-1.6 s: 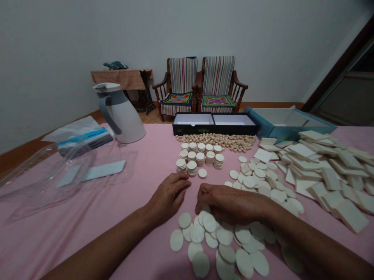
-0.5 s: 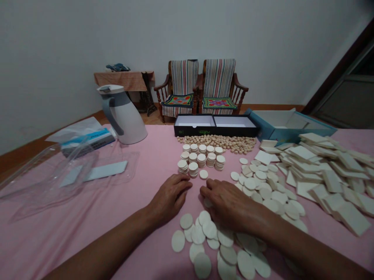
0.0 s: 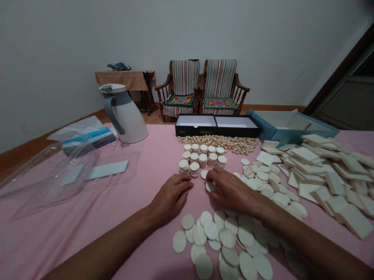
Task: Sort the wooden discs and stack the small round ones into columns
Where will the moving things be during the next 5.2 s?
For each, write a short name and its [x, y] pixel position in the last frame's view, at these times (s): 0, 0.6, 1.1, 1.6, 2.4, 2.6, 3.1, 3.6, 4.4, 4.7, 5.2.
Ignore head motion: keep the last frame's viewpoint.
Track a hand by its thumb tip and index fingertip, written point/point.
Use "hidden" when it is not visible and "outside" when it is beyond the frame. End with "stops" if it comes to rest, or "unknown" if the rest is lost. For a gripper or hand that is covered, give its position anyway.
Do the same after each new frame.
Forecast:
small round wooden disc: [210, 187] [204, 174] [204, 174] [204, 174] [204, 174] [204, 174] [204, 174] hidden hidden hidden hidden
small round wooden disc: [206, 219] [206, 219] [205, 218] [216, 193] [215, 194] [215, 194] [211, 179] [204, 173] [204, 173] hidden hidden
small round wooden disc: hidden hidden hidden hidden hidden hidden hidden hidden [211, 174] [204, 171] [204, 171]
right hand: [215, 191]/[209, 184] [215, 197]/[206, 194] [217, 222]/[200, 221] [223, 190]/[217, 186] [221, 193]/[213, 189] [220, 198]/[211, 191] [213, 185]/[207, 178] [218, 178]/[215, 175] [214, 180]/[211, 173] [206, 175]/[206, 168] [231, 206]/[225, 206]

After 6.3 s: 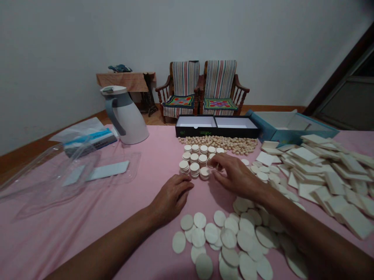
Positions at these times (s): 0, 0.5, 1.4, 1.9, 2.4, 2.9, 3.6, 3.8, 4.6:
small round wooden disc: [210, 164] [204, 171] hidden hidden hidden hidden hidden hidden hidden
small round wooden disc: hidden [231, 188] [204, 170] [204, 170] hidden hidden hidden hidden hidden
small round wooden disc: hidden [239, 204] [239, 204] [235, 203] [207, 167] stops
right hand: [217, 174]/[212, 169] [236, 188]/[230, 186] [223, 178]/[216, 175] [249, 206]/[232, 204] [212, 172]/[207, 168] [221, 178]/[215, 178] [213, 184]/[209, 188] [212, 183]/[211, 188] [239, 177]/[235, 173]

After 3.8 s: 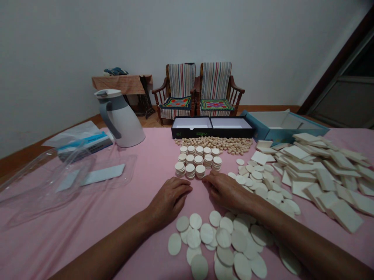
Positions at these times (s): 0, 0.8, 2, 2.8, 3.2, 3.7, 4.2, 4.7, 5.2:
small round wooden disc: hidden [233, 175] hidden hidden [214, 179] [214, 179] [214, 179] [214, 179] [210, 179]
small round wooden disc: hidden hidden hidden hidden [221, 180] [223, 177] [222, 182] [213, 175] [211, 177]
left hand: [186, 194]/[195, 191] [187, 193]/[195, 190] [193, 194]/[201, 189] [193, 193]/[202, 187] [192, 195]/[201, 192] stops
right hand: [208, 184]/[207, 189] [235, 177]/[230, 173] [208, 185]/[200, 174] [211, 183]/[202, 176] [226, 182]/[222, 183] [225, 183]/[218, 176] [219, 182]/[222, 182] [213, 179]/[215, 175] [216, 182]/[211, 180]

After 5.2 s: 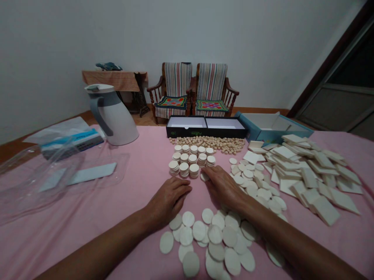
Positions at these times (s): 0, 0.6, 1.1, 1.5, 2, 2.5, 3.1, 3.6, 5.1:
small round wooden disc: [207, 215] [207, 215] [208, 215] [211, 197] [207, 179] [204, 175] stops
small round wooden disc: hidden hidden hidden hidden hidden hidden hidden [200, 206] [206, 193]
bunch of wooden discs: [227, 241] [227, 241] [227, 241] [227, 241] [227, 241] [227, 241] [227, 241] [227, 241] [244, 210]
right hand: [209, 181]/[204, 179] [215, 188]/[208, 187] [216, 221]/[205, 213] [216, 190]/[208, 188] [212, 185]/[206, 179] [206, 177]/[199, 170] [209, 178]/[202, 171] [207, 213]/[200, 206] [226, 194]/[225, 192]

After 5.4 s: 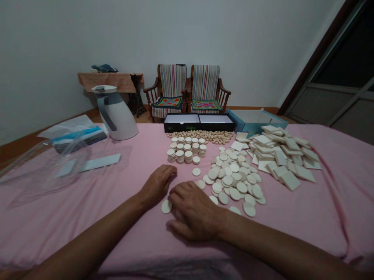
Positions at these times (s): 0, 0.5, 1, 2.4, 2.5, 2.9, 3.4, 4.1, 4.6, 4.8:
bunch of wooden discs: [231, 184] [231, 184] [231, 184] [231, 184] [231, 184] [231, 184] [243, 173] [235, 180] stops
bunch of wooden discs: [184, 202] [203, 186] [205, 193] [214, 188] [215, 188] [217, 177] [223, 169] [213, 176] stops
round wooden disc: [167, 206] [167, 206] [167, 206] [199, 187] [199, 187] [199, 174] hidden hidden hidden hidden
left hand: [175, 176]/[178, 174] [180, 192]/[185, 190] [202, 238]/[227, 235] [200, 191]/[201, 182] [202, 192]/[201, 184] [198, 186]/[200, 188] [205, 168]/[209, 160] [202, 178]/[202, 173] [195, 171]/[202, 166] [193, 171]/[202, 166]
right hand: [170, 223]/[173, 206] [199, 190]/[200, 189] [203, 195]/[192, 185] [217, 203]/[211, 187] [217, 203]/[211, 187] [216, 197]/[208, 189] [238, 161]/[232, 156] [212, 167]/[209, 169] [211, 158]/[209, 161] [209, 159]/[209, 159]

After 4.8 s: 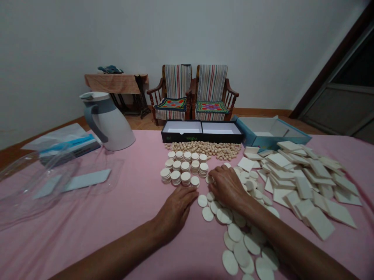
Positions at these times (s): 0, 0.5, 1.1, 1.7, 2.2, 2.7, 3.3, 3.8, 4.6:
small round wooden disc: [209, 179] [206, 181] [201, 192] [195, 178] [195, 178] hidden hidden hidden hidden
small round wooden disc: [202, 201] [202, 201] [202, 201] [202, 201] [202, 200] [196, 179] stops
small round wooden disc: hidden hidden hidden hidden hidden hidden hidden [210, 197] [206, 187]
left hand: [191, 201]/[202, 195] [191, 203]/[201, 196] [189, 205]/[199, 196] [190, 205]/[200, 196] [184, 205]/[190, 208] [184, 206]/[190, 208] [184, 206]/[191, 208] [184, 206]/[191, 208] [182, 204]/[189, 205]
right hand: [211, 183]/[212, 181] [208, 187]/[205, 180] [201, 197]/[199, 186] [199, 181]/[196, 176] [203, 207]/[203, 201] [199, 185]/[196, 179] [205, 182]/[204, 181] [210, 186]/[205, 181] [207, 193]/[205, 186]

